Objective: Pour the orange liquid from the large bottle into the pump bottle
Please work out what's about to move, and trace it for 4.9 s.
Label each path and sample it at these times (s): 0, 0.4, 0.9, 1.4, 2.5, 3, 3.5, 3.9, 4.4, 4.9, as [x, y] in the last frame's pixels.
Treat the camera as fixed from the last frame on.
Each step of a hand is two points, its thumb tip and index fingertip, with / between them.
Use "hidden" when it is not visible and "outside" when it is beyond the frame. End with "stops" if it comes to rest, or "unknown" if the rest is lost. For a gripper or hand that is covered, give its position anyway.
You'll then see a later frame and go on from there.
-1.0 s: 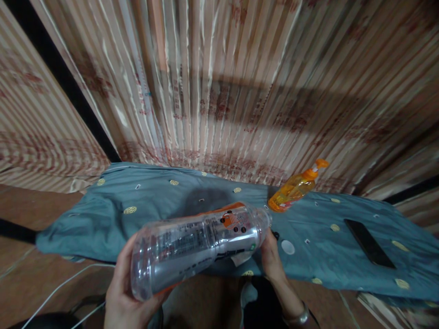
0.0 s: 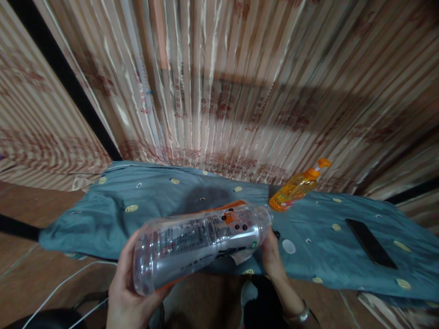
left hand: [177, 267]/[146, 229] [168, 271]/[144, 230] [174, 270]/[144, 229] unknown

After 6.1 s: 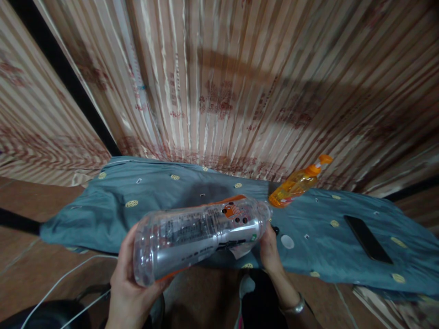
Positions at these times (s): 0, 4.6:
large clear bottle with silver and orange label: [202, 235] [199, 221]
left hand: [180, 260]/[144, 220] [181, 246]/[153, 207]
right hand: [262, 225]/[249, 209] [239, 228]/[250, 206]

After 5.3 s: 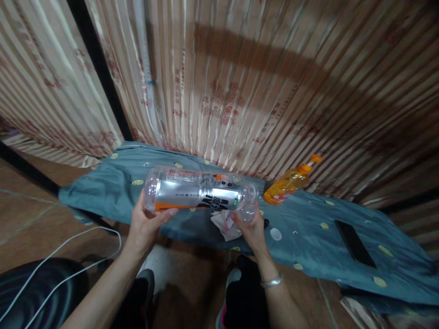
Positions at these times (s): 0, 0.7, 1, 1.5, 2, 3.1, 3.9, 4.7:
large clear bottle with silver and orange label: [199, 191] [199, 191] [197, 193] [196, 196] [195, 203] [193, 206] stops
left hand: [178, 207]/[162, 181] [177, 207]/[161, 181] [178, 210]/[158, 180] [178, 212]/[154, 181] [175, 221]/[154, 187] [175, 224]/[154, 190] stops

